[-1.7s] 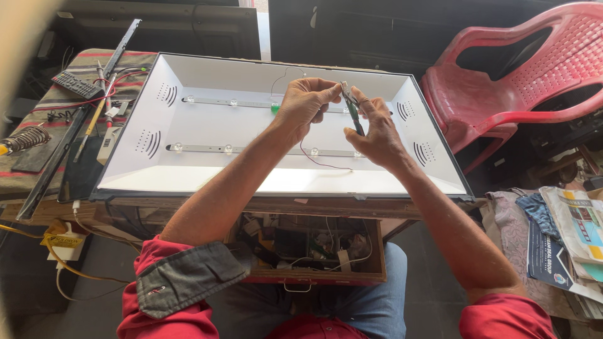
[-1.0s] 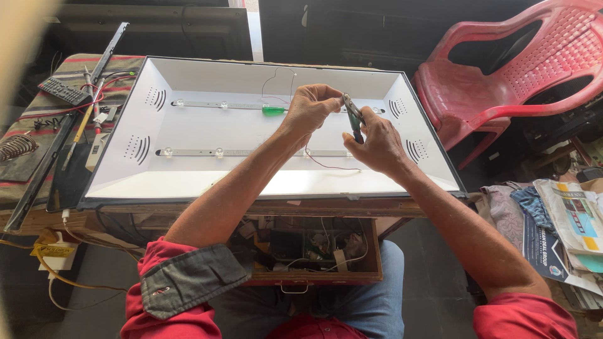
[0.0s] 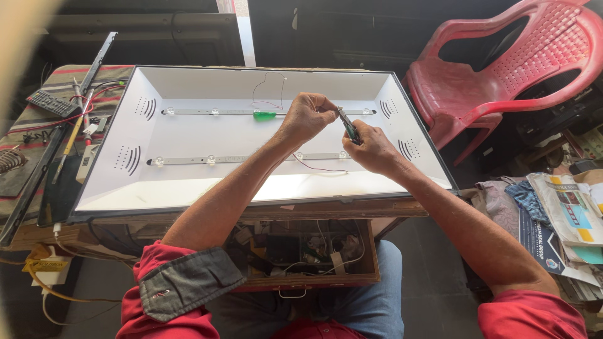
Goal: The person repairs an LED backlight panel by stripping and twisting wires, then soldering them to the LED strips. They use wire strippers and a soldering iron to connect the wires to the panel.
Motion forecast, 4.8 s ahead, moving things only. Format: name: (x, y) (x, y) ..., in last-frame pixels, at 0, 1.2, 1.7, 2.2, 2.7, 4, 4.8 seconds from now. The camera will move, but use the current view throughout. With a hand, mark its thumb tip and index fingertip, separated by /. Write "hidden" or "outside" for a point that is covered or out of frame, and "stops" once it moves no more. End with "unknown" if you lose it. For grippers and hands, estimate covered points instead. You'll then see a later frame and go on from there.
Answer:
green-handled wire stripper: (350, 127) (370, 122) (364, 159) stops
thin red wire: (300, 160) (290, 153) (266, 154) (270, 95) (265, 114) (228, 98) (259, 92)
left hand: (336, 114)/(338, 114) (317, 96)/(320, 95) (298, 90)/(305, 101) (261, 95)/(275, 110) (233, 125)/(237, 132) (201, 96)/(206, 105) (229, 96)/(231, 103)
right hand: (345, 139)/(348, 143) (363, 136)/(375, 128) (345, 117)/(351, 96) (285, 84)/(287, 89) (298, 79)/(307, 123) (256, 87)/(281, 49) (291, 58)/(301, 105)

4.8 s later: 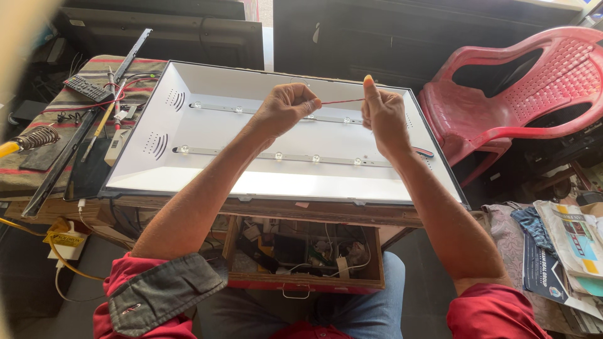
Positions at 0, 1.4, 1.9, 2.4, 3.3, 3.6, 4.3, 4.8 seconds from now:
thin red wire: (341, 102) (324, 82) (341, 85) (341, 101) (337, 99) (344, 98) (360, 87) (371, 96)
left hand: (318, 102)/(318, 108) (320, 107)/(321, 112) (326, 105)/(327, 113) (326, 115)/(331, 123) (321, 105)/(335, 113) (327, 111)/(332, 109) (335, 103)/(340, 106) (361, 107)/(362, 111)
right hand: (370, 79)/(370, 114) (416, 65)/(394, 68) (340, 98)/(331, 102) (356, 81)/(350, 94) (356, 83)/(354, 88) (359, 81)/(357, 84) (347, 94)/(343, 101) (368, 91)/(372, 103)

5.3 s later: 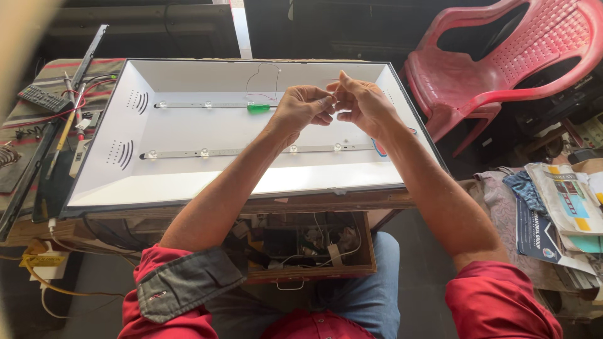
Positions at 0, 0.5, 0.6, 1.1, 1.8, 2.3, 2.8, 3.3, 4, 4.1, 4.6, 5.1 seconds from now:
thin red wire: (334, 92) (321, 85) (319, 71) (314, 79) (320, 87) (331, 94) (331, 95) (293, 106) (290, 111) (289, 111) (291, 113) (299, 123)
thin black wire: hidden hidden hidden hidden hidden hidden hidden (301, 142) (303, 157) stops
left hand: (330, 97)/(334, 102) (319, 94)/(323, 100) (319, 94)/(322, 99) (316, 92)/(320, 93) (317, 92)/(319, 95) (315, 112)/(316, 113) (281, 126)/(285, 126) (278, 95)/(284, 93) (283, 87)/(287, 88) (284, 89)/(287, 90) (285, 94)/(288, 97) (288, 92)/(288, 96)
right hand: (341, 78)/(333, 91) (325, 89)/(321, 94) (323, 88)/(320, 92) (325, 86)/(320, 89) (324, 86)/(321, 88) (345, 58)/(344, 61) (390, 41)/(389, 41) (309, 81)/(306, 77) (290, 103)/(290, 103) stops

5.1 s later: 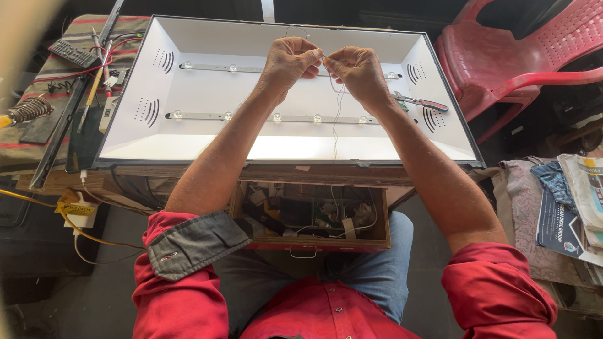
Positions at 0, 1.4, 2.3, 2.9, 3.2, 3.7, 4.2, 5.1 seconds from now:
thin red wire: (332, 83) (332, 92) (336, 92) (323, 79) (320, 79) (320, 66) (318, 42) (313, 82)
thin black wire: (335, 124) (333, 129) (337, 142) (346, 124) (342, 118) (351, 117) (323, 83) (272, 111)
left hand: (324, 46)/(324, 52) (326, 54)/(325, 57) (323, 60)/(322, 62) (321, 47)/(320, 51) (318, 39)/(316, 42) (317, 36)/(315, 40) outside/(265, 2) (308, 46)/(307, 48)
right hand: (326, 62)/(324, 63) (326, 65)/(326, 67) (328, 76)/(329, 73) (334, 59)/(336, 60) (339, 46)/(334, 46) (342, 41)/(336, 51) (368, 69)/(363, 90) (385, 79)/(383, 71)

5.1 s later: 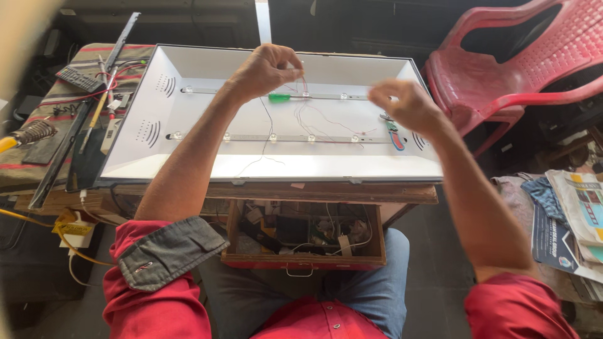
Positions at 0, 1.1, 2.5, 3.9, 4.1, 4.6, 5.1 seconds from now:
green-handled wire stripper: (393, 129) (393, 129) (409, 90) (360, 93) (359, 99) (361, 103) (370, 106)
thin red wire: (306, 104) (330, 80) (305, 135) (321, 140) stops
thin black wire: (269, 130) (252, 114) (332, 89) hidden hidden hidden hidden
left hand: (301, 72)/(301, 74) (325, 74)/(320, 80) (311, 75)/(320, 71) (331, 94)/(344, 81) (334, 92)/(342, 79) (331, 101)/(345, 90) (336, 101)/(350, 92)
right hand: (372, 100)/(371, 93) (339, 74)/(332, 79) (400, 106)/(405, 104) (346, 121)/(338, 110) (346, 124)/(340, 115) (348, 125)/(342, 114) (350, 127)/(339, 122)

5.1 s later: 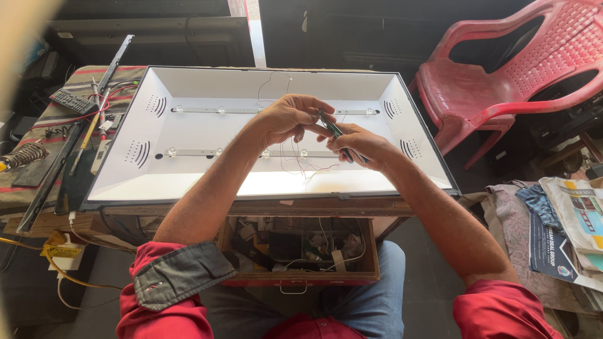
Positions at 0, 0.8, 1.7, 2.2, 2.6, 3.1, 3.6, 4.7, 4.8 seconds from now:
green-handled wire stripper: (335, 132) (344, 134) (331, 172) hidden hidden hidden hidden hidden hidden
thin red wire: (300, 160) (286, 158) (252, 151) (263, 150) (260, 150) (258, 156) (246, 158) (259, 152) (263, 150)
thin black wire: hidden hidden (329, 134) (329, 134) (329, 134) (336, 126) (324, 110) (256, 97) (258, 102)
left hand: (316, 121)/(330, 111) (292, 123)/(305, 102) (253, 93)/(264, 75) (269, 80)/(268, 91) (266, 82)/(275, 63) (265, 91)/(274, 80) (247, 93)/(253, 76) (227, 74)/(253, 70) (236, 70)/(259, 64)
right hand: (332, 145)/(322, 140) (342, 149)/(341, 138) (340, 179)/(330, 173) (323, 265)/(316, 257) (329, 211)/(316, 207) (356, 121)/(354, 110) (341, 112)/(335, 107) (268, 93)/(269, 85) (271, 100)/(269, 101)

